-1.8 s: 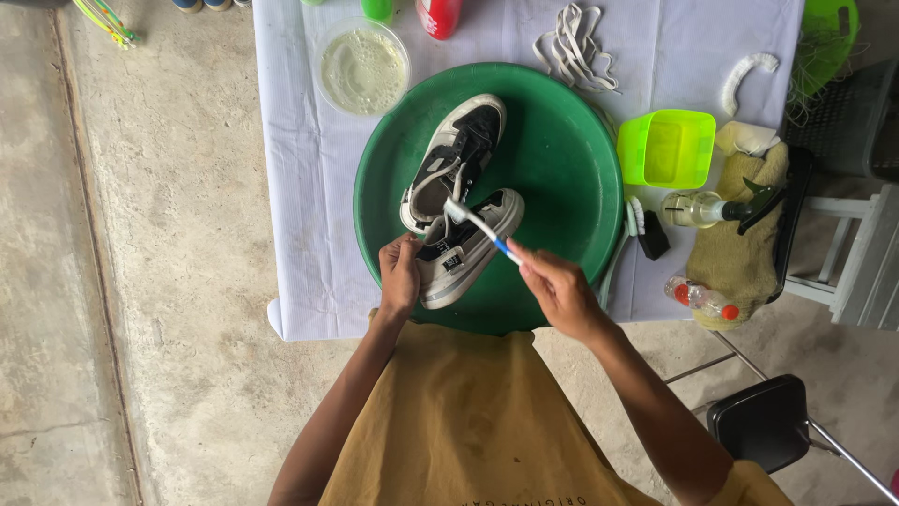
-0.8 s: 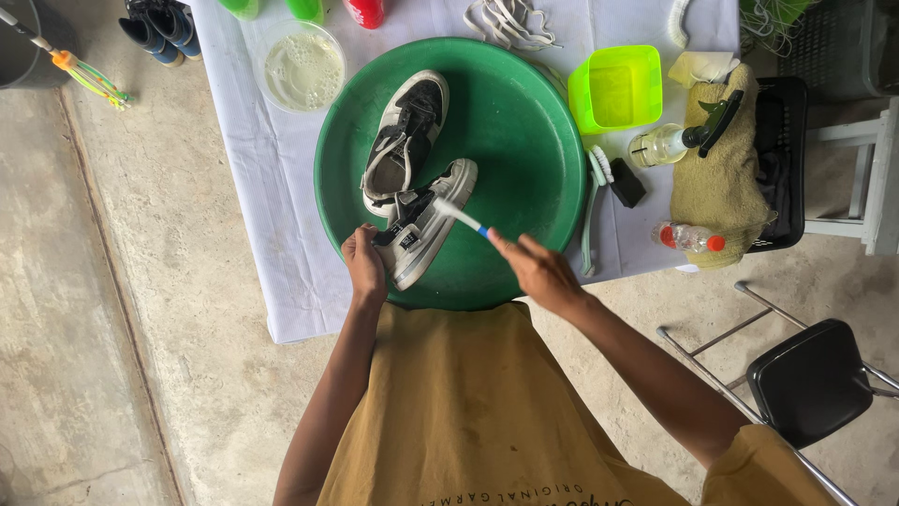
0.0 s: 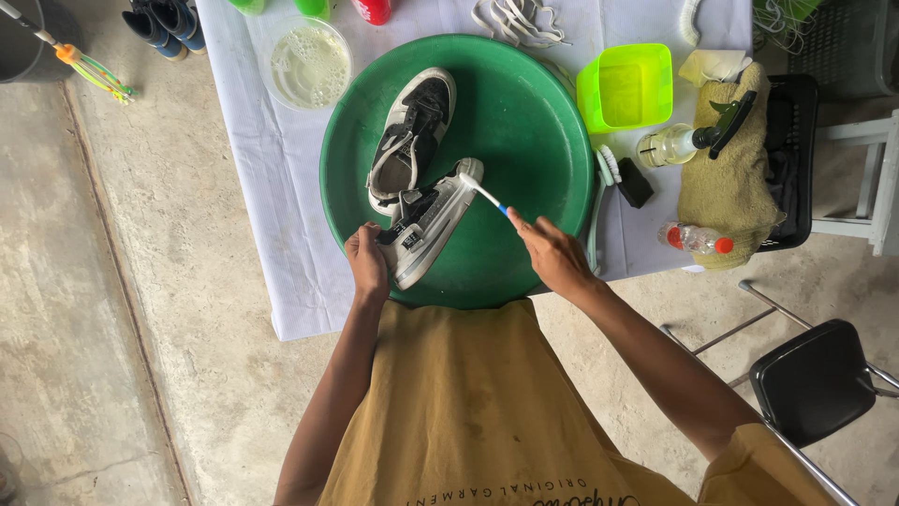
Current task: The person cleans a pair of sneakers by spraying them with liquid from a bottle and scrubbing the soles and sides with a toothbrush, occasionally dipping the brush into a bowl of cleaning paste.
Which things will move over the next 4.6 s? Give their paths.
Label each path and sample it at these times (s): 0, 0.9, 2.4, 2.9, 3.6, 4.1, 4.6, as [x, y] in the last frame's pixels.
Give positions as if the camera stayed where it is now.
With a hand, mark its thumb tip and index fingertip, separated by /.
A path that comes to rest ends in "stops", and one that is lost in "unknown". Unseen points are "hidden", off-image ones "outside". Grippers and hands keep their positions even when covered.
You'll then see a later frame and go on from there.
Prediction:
white and blue toothbrush: [500, 207] [446, 260] [469, 219] [474, 227] [485, 223] [523, 204] [465, 240]
left hand: [369, 228]/[380, 237] [362, 219]/[376, 228] [392, 226]/[383, 245] [397, 230]/[386, 248] [397, 227]/[389, 246] [377, 221]/[378, 245] [361, 216]/[373, 228]
right hand: [520, 237]/[503, 209] [494, 280]/[465, 258] [499, 250]/[480, 223] [502, 251]/[485, 222] [520, 248]/[502, 220] [537, 236]/[525, 207] [502, 268]/[480, 245]

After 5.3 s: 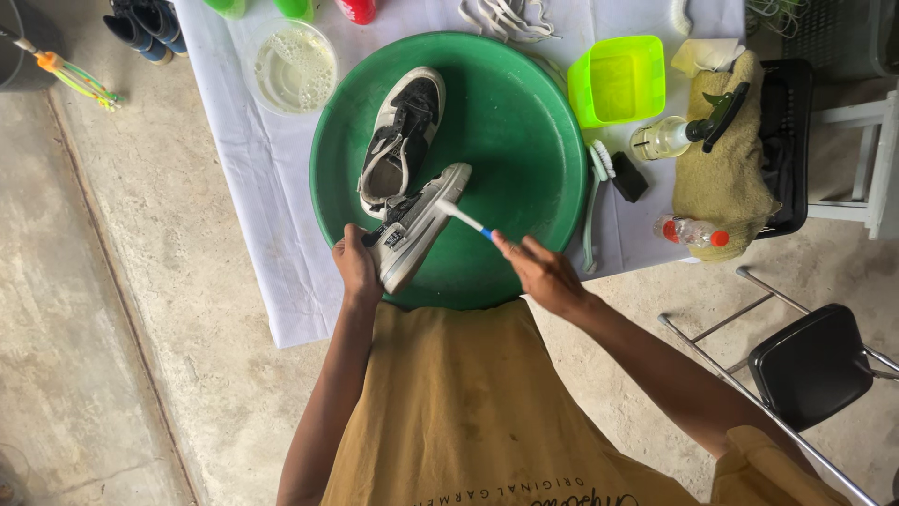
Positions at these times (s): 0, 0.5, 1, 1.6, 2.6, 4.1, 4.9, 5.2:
white and blue toothbrush: [482, 229] [442, 287] [460, 272] [473, 244] [463, 262] [469, 237] [489, 214] [498, 196]
left hand: [357, 224]/[370, 238] [361, 221]/[371, 237] [369, 217]/[377, 239] [370, 211]/[381, 236] [367, 213]/[378, 237] [363, 230]/[375, 246] [366, 236]/[376, 255] [368, 237]/[376, 257]
right hand: [513, 261]/[492, 236] [496, 297]/[464, 282] [508, 281]/[476, 265] [523, 260]/[491, 241] [512, 279]/[483, 263] [513, 257]/[489, 236] [523, 237]/[504, 213] [525, 224]/[508, 199]

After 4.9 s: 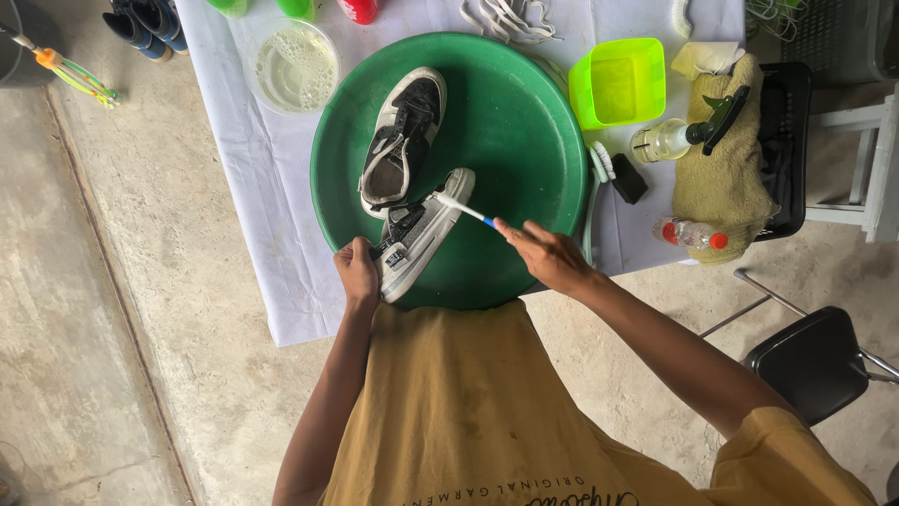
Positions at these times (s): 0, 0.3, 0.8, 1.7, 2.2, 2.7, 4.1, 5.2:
black and white sneaker: [423, 236] [423, 238] [425, 235] [439, 232] [439, 245] [437, 243] [439, 244] [446, 243]
white and blue toothbrush: [485, 218] [494, 201] [468, 242] [498, 225] [521, 218] [489, 245] [474, 274] [379, 221]
left hand: [362, 240]/[372, 260] [364, 242]/[372, 261] [363, 237]/[370, 257] [373, 230]/[386, 237] [374, 246]/[388, 265] [376, 242]/[390, 247] [373, 236]/[383, 261] [392, 222]/[405, 249]
right hand: [519, 241]/[500, 218] [521, 228]/[504, 203] [503, 259]/[484, 235] [518, 256]/[502, 230] [533, 250]/[529, 221] [515, 275]/[501, 251] [498, 287]/[494, 270] [355, 86]/[356, 73]

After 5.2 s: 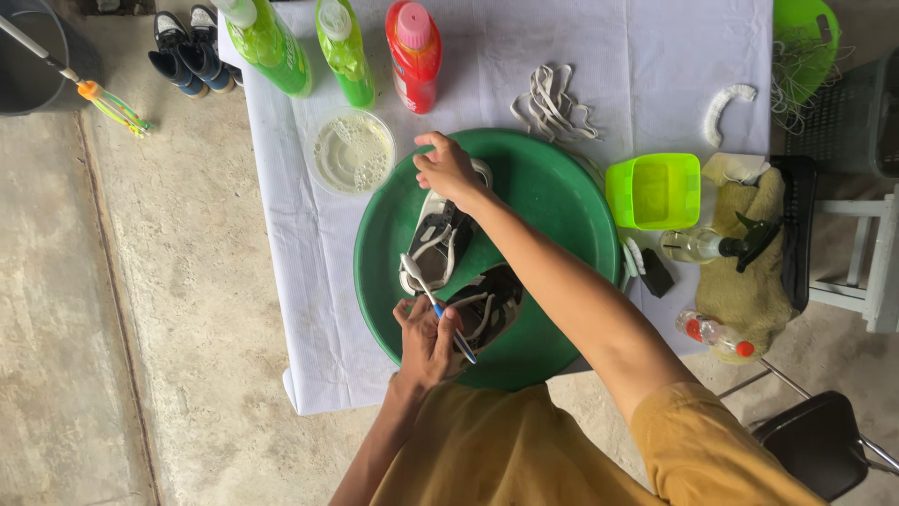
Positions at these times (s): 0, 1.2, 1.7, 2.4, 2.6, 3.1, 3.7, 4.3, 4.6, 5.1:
white and blue toothbrush: [435, 306] [438, 304] [451, 301] [472, 296] [473, 296] [475, 299] stops
clear round bowl of soapy cleaner: [353, 152] [373, 133] [544, 120] [635, 76] [628, 83] [618, 101] stops
lime green square container: [655, 191] [655, 191] [655, 191] [655, 191] [655, 191] [655, 191] [650, 194] [650, 202] [655, 197] [637, 145]
left hand: [450, 312]/[456, 333] [452, 305]/[456, 328] [465, 301]/[468, 323] [486, 292]/[490, 315] [487, 293]/[491, 316] [488, 295]/[491, 318] [492, 299]/[493, 323] [491, 305]/[493, 328] stops
right hand: [416, 158]/[417, 144] [419, 142]/[401, 126] [575, 149]/[568, 132] [649, 113]/[649, 99] [644, 117]/[644, 103] [640, 117]/[641, 114] [664, 203]/[660, 186] [672, 206]/[662, 199] [679, 202]/[668, 197] [662, 151]/[650, 145]

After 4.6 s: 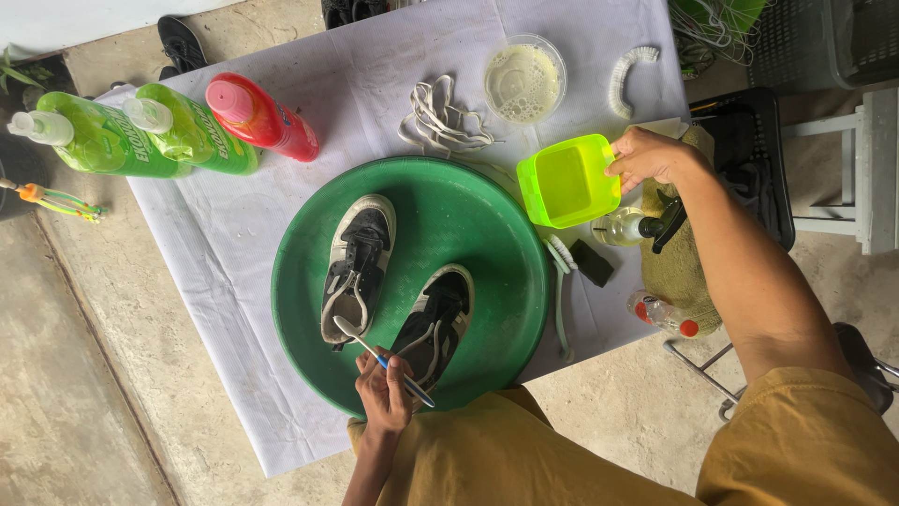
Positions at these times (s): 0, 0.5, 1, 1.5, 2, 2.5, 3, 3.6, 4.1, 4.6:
black and white sneaker: [431, 329] [431, 329] [431, 329] [431, 329] [431, 329] [431, 329] [439, 294] [438, 278] [438, 295] [444, 288]
white and blue toothbrush: [382, 361] [381, 359] [373, 357] [372, 357] [377, 356] [376, 349] [390, 323] [464, 288] [541, 195] [514, 150]
lime green square container: [569, 181] [515, 143] [362, 101] [325, 104] [323, 111] [336, 131] stops
bunch of white shoelaces: [444, 118] [444, 118] [444, 118] [444, 118] [444, 118] [425, 122] [445, 165] stops
left hand: [392, 358]/[408, 375] [389, 357]/[406, 373] [381, 356]/[397, 372] [378, 355]/[395, 372] [383, 353]/[400, 369] [384, 347]/[403, 362] [400, 321]/[418, 334] [408, 322]/[412, 333] [384, 312]/[397, 337] [424, 297]/[421, 315]
right hand: [607, 172]/[599, 166] [561, 131]/[552, 124] [421, 88]/[414, 82] [380, 92]/[380, 91] [379, 98]/[381, 92] [435, 154]/[446, 162] [461, 326]/[459, 305] [488, 333]/[486, 323] [548, 225]/[547, 218] [525, 166]/[524, 162]

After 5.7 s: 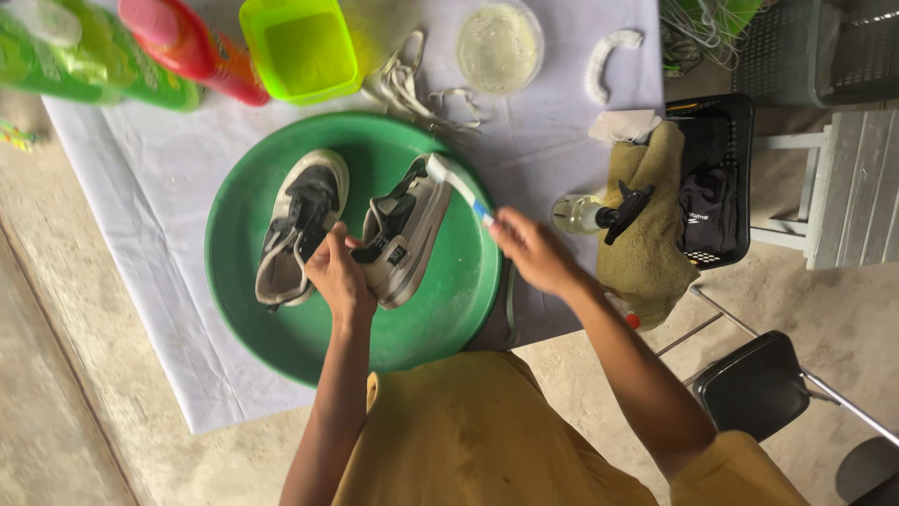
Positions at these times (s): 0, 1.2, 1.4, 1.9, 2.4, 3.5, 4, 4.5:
white and blue toothbrush: [478, 207] [452, 258] [461, 245] [468, 240] [439, 289] [433, 311] [452, 269] [473, 228]
left hand: [337, 226]/[353, 250] [333, 246]/[342, 270] [336, 249]/[344, 273] [336, 248]/[358, 277] [334, 246]/[355, 273] [329, 247]/[339, 267] stops
right hand: [493, 230]/[496, 238] [471, 267]/[489, 271] [471, 260]/[487, 266] [476, 256]/[491, 264] [462, 291]/[478, 297] [457, 306]/[474, 308] [466, 279]/[479, 282] [477, 251]/[490, 262]

